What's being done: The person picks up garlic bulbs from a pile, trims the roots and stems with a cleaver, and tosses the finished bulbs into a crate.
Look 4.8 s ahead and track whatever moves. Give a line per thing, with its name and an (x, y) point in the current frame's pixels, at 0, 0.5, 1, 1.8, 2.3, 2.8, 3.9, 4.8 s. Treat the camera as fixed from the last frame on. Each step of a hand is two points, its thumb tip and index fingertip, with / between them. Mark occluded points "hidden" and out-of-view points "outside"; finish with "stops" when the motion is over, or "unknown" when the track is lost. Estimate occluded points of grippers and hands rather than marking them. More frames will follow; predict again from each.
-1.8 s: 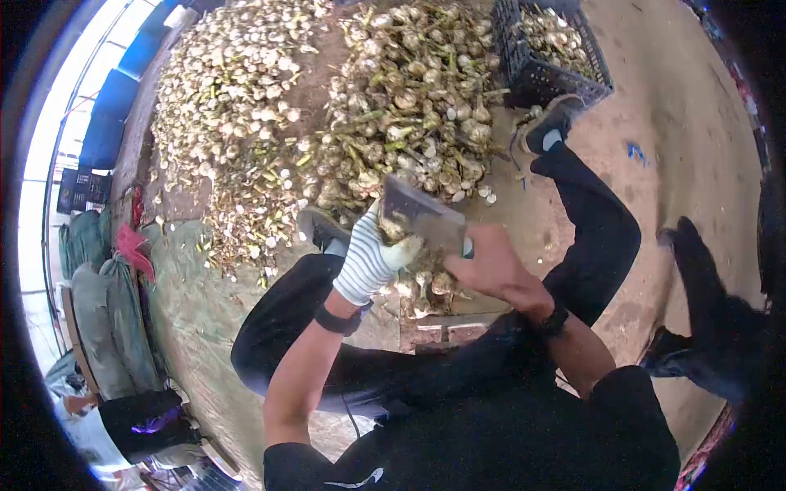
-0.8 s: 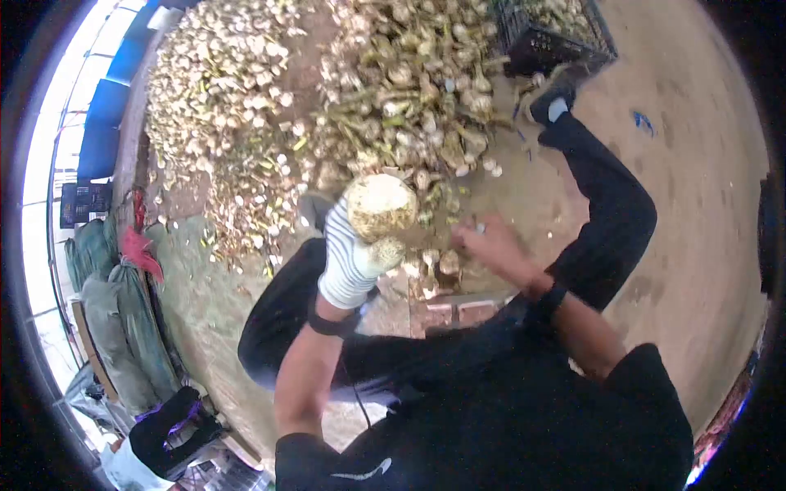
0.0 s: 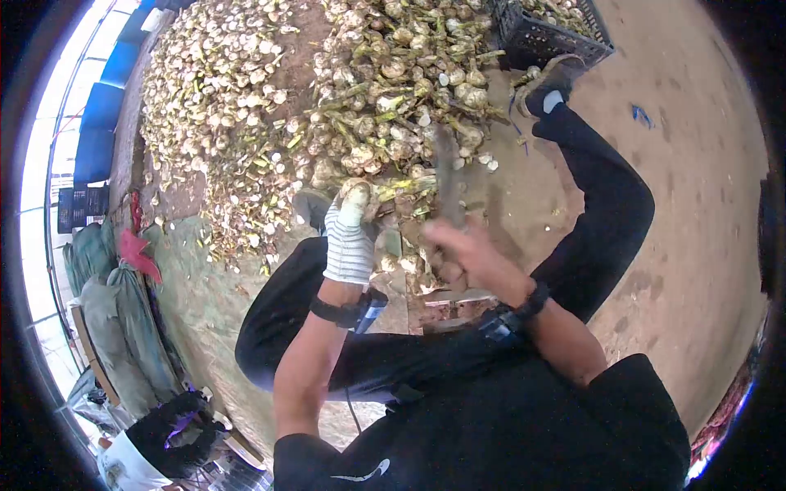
steel cleaver: (447, 178) (437, 161) (419, 154) (405, 208) (391, 222) (428, 192) (479, 164) (417, 250)
garlic bulb: (357, 196) (218, 92) hidden hidden hidden hidden hidden hidden
garlic bulb: hidden hidden hidden (383, 230) (393, 196) (392, 206) (375, 203) hidden
left hand: (357, 187)/(366, 185) (184, 183)/(210, 151) (271, 161)/(298, 151) (411, 229)/(399, 197) (419, 244)/(405, 212) (421, 232)/(409, 204) (384, 199)/(378, 178) (188, 215)/(192, 191)
right hand: (433, 225)/(437, 248) (439, 196)/(450, 200) (429, 184)/(436, 182) (435, 243)/(436, 225) (431, 249)/(432, 232) (439, 235)/(445, 238) (444, 182)/(452, 190) (432, 277)/(444, 261)

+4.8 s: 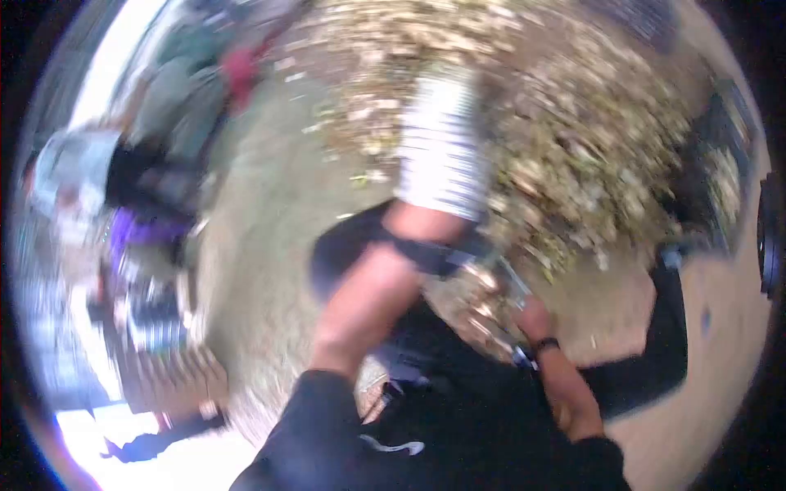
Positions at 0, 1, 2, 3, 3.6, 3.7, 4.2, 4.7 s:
steel cleaver: (512, 277) (625, 227) (599, 298) hidden (516, 264) (533, 266) (613, 249) (569, 271)
garlic bulb: hidden (588, 238) (591, 253) (560, 207) hidden hidden hidden hidden
garlic bulb: hidden hidden hidden hidden hidden hidden (606, 232) (577, 247)
left hand: (474, 98)/(485, 83) (597, 257)/(597, 237) (596, 282)/(602, 247) (567, 183)/(577, 198) (525, 126)/(541, 138) (543, 150)/(549, 160) (605, 259)/(608, 235) (564, 277)/(576, 244)
right hand: (508, 307)/(522, 302) (593, 272)/(601, 261) (582, 307)/(580, 303) (546, 295)/(541, 312) (500, 285)/(508, 296) (510, 284)/(514, 296) (577, 277)/(579, 276) (577, 312)/(583, 305)

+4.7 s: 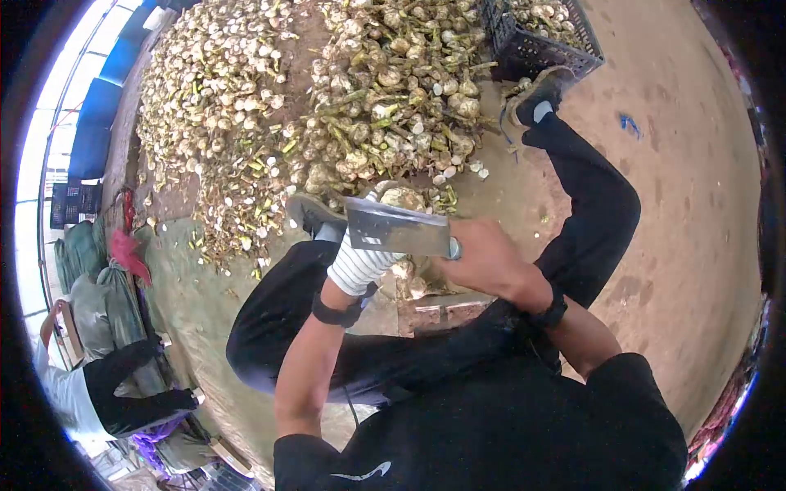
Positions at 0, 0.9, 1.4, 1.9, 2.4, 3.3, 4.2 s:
steel cleaver: (398, 230) (451, 211) (494, 148) (463, 207) (477, 207) (400, 246) (449, 182)
garlic bulb: (400, 200) (388, 200) (371, 199) (294, 153) hidden hidden hidden
garlic bulb: (379, 267) (379, 267) (379, 267) (379, 267) (381, 266) (391, 209) (377, 211)
left hand: (408, 234)/(400, 198) (406, 203)/(398, 184) (384, 196)/(375, 182) (275, 167)/(294, 157) (389, 274)/(374, 264) (402, 243)/(404, 229) (394, 213)/(378, 185)
right hand: (435, 256)/(445, 241) (432, 235)/(441, 240) (457, 191)/(457, 208) (448, 236)/(456, 251) (454, 223)/(458, 235) (436, 274)/(445, 259) (420, 222)/(429, 230)

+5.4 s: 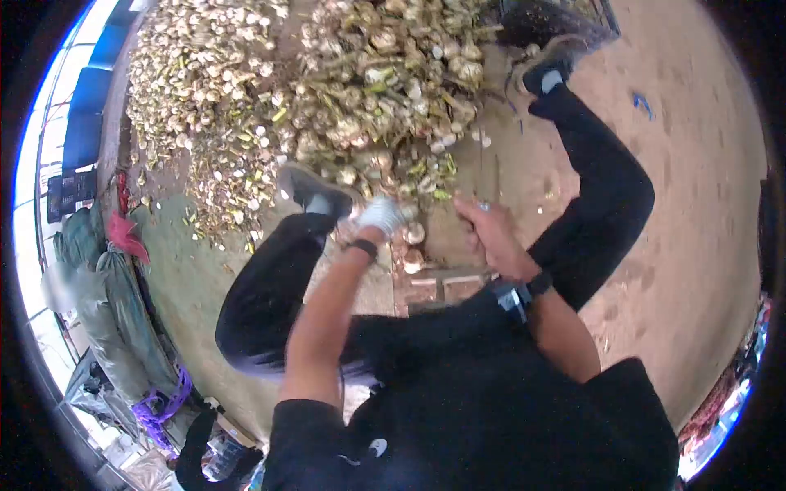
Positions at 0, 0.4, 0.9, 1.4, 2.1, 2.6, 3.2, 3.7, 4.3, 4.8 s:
steel cleaver: (483, 178) (484, 168) (465, 162) (389, 222) (427, 158) (470, 152) (490, 167) (484, 154) (472, 131) (434, 111)
garlic bulb: (413, 232) (430, 176) (399, 188) (390, 188) (377, 192) (358, 180) (207, 69) hidden hidden hidden
garlic bulb: (413, 260) (413, 260) (413, 260) (413, 260) (413, 260) (413, 260) (413, 260) (407, 249) (387, 210) (358, 193)
left hand: (405, 209)/(388, 202) (411, 177)/(409, 182) (429, 220)/(414, 175) (407, 245)/(393, 201) (391, 213)/(391, 180) (372, 188)/(358, 160) (282, 149)/(289, 139) (416, 244)/(406, 241) (402, 273)/(348, 193) (387, 255)/(343, 185)
right hand: (461, 205)/(464, 220) (461, 183)/(457, 194) (426, 194)/(428, 176) (422, 253)/(439, 238) (400, 230)/(408, 232) (440, 198)/(442, 223) (463, 197)/(467, 212) (457, 198)/(458, 207) (460, 201)/(460, 164) (423, 171)/(427, 146)

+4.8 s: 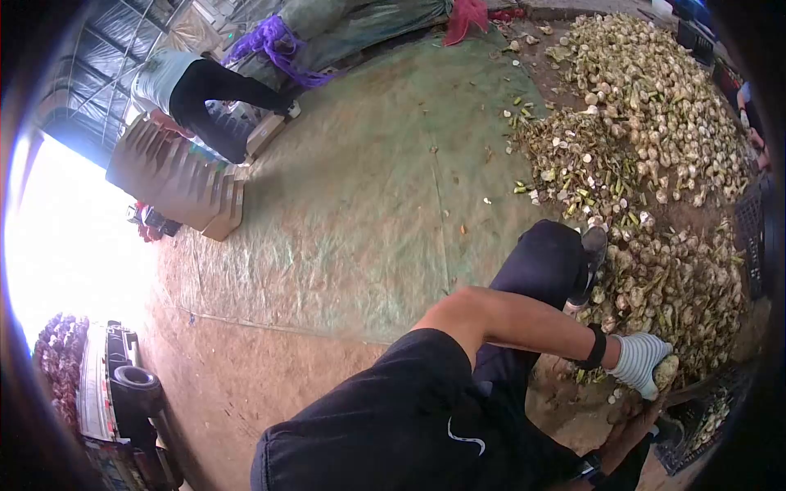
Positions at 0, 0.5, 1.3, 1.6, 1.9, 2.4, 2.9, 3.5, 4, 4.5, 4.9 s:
steel cleaver: (682, 393) (663, 387) (626, 374) (621, 375) (619, 373) (650, 389) (674, 402) (633, 396) (625, 405) (665, 410) (659, 415)
garlic bulb: (664, 371) (665, 368) (653, 363) (642, 372) (640, 369) (676, 350) (663, 347) (656, 308) hidden hidden hidden
garlic bulb: hidden hidden hidden hidden hidden hidden hidden hidden (634, 301) (654, 390) (644, 393)
left hand: (642, 398)/(660, 352) (641, 395)/(656, 352) (626, 392)/(639, 372) (617, 387)/(639, 357) (616, 389)/(637, 365) (663, 358)/(670, 339) (657, 346)/(656, 337) (657, 274)/(651, 287) (647, 296)/(642, 275) (653, 378)/(663, 359) (630, 409)/(652, 380)
right hand: (659, 395)/(658, 386) (635, 399)/(638, 402) (611, 399)/(615, 397) (607, 406)/(609, 405) (605, 403)/(606, 403) (622, 399)/(611, 406) (654, 391)/(645, 394) (614, 393)/(602, 396) (608, 397)/(600, 401) (663, 402)/(654, 388) (661, 407)/(647, 401)

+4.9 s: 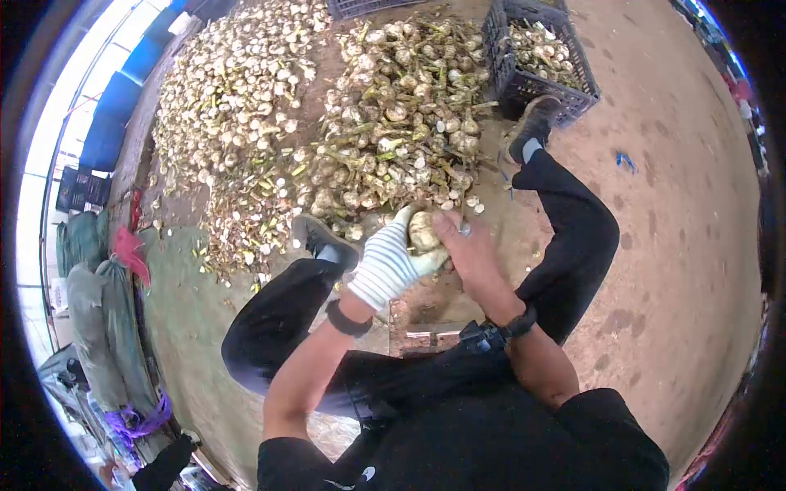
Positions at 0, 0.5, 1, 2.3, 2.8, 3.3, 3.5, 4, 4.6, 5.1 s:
steel cleaver: (463, 203) (415, 258) (475, 255) (464, 231) (465, 231) (485, 207) (472, 224) (409, 263) (450, 241) (476, 202)
garlic bulb: (425, 231) (410, 233) (397, 244) (153, 121) hidden hidden hidden hidden hidden hidden
garlic bulb: hidden hidden hidden (391, 210) (383, 209) (432, 235) (433, 248) (408, 225) (404, 220) (368, 213)
left hand: (437, 256)/(416, 214) (430, 272)/(419, 239) (421, 261)/(417, 233) (331, 185)/(328, 173) (383, 237)/(373, 221) (441, 264)/(422, 215) (444, 274)/(429, 232) (426, 276)/(415, 242) (415, 247)/(407, 222) (369, 220)/(375, 214)
right hand: (441, 213)/(440, 222) (439, 280)/(451, 270) (463, 274)/(468, 272) (442, 250)/(444, 263) (445, 244)/(447, 254) (459, 225)/(449, 239) (450, 231)/(446, 255) (432, 285)/(440, 272) (430, 261)/(436, 266) (444, 226)/(448, 241)

